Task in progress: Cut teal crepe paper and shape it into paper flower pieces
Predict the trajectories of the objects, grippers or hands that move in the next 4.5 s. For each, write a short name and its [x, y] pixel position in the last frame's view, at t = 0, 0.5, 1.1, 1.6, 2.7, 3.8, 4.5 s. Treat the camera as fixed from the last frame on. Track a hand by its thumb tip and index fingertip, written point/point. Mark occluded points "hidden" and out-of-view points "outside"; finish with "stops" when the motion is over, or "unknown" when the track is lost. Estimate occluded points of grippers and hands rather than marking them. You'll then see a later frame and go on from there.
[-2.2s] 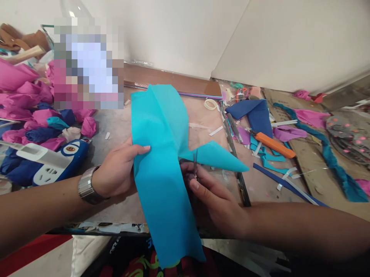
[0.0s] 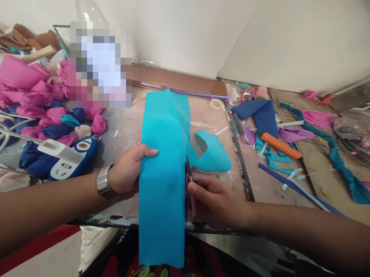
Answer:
left hand: [161, 149]/[169, 141] [160, 147]/[162, 129] [158, 146]/[157, 127] [157, 146]/[158, 128] [158, 140]/[171, 138] [161, 143]/[176, 145] [163, 143]/[181, 149]
right hand: [186, 184]/[182, 191] [182, 167]/[184, 190] [184, 172]/[188, 197] [180, 174]/[182, 192] [183, 171]/[184, 190] [186, 166]/[188, 188] [189, 162]/[195, 194]

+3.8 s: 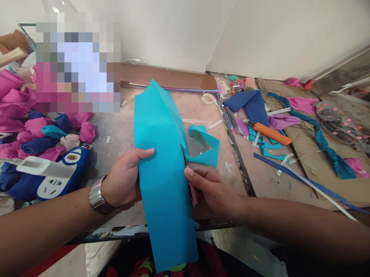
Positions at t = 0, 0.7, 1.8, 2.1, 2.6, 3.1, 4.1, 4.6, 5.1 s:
left hand: [157, 146]/[173, 145] [158, 146]/[178, 149] [153, 133]/[169, 136] [173, 139]/[168, 120] [193, 107]/[186, 79] [188, 101]/[199, 84] [174, 109]/[185, 87] [173, 112]/[188, 95] [171, 112]/[182, 91]
right hand: [186, 167]/[190, 189] [188, 163]/[197, 194] [187, 161]/[186, 178] [196, 169]/[174, 162] [202, 166]/[176, 144] [206, 164]/[182, 171] [203, 161]/[185, 171] [202, 161]/[187, 174] unknown

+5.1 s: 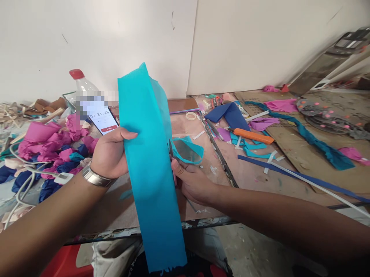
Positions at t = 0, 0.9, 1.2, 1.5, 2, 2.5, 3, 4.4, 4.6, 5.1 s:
left hand: [141, 131]/[154, 117] [142, 133]/[155, 118] [145, 136]/[157, 117] [146, 135]/[155, 117] [145, 137]/[156, 117] [148, 140]/[159, 120] [152, 145]/[163, 124] [143, 130]/[158, 119] [142, 128]/[158, 119] [140, 126]/[153, 113]

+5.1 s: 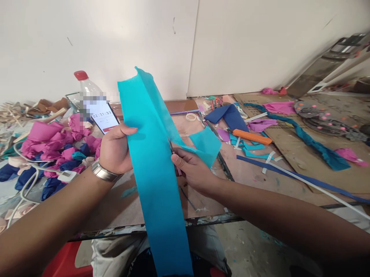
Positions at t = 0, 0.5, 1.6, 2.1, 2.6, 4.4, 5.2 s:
left hand: [142, 126]/[155, 114] [148, 124]/[129, 97] [149, 126]/[144, 114] [150, 125]/[148, 112] [152, 128]/[151, 106] [143, 110]/[136, 99] [132, 82]/[136, 59]
right hand: [172, 154]/[164, 156] [168, 155]/[164, 157] [171, 153]/[175, 166] [172, 149]/[171, 161] [167, 151]/[166, 154] [166, 153]/[159, 147] [158, 165]/[157, 147]

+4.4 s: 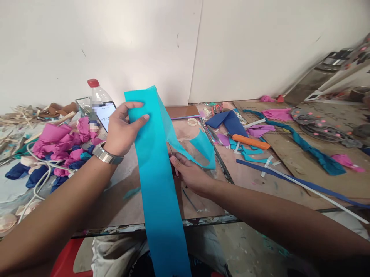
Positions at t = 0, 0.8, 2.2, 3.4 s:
left hand: [150, 116]/[143, 106] [141, 92]/[145, 72] [82, 90]/[87, 83] [91, 112]/[104, 99]
right hand: [169, 155]/[163, 150] [162, 166]/[161, 149] [137, 158]/[137, 152] [136, 156]/[135, 151]

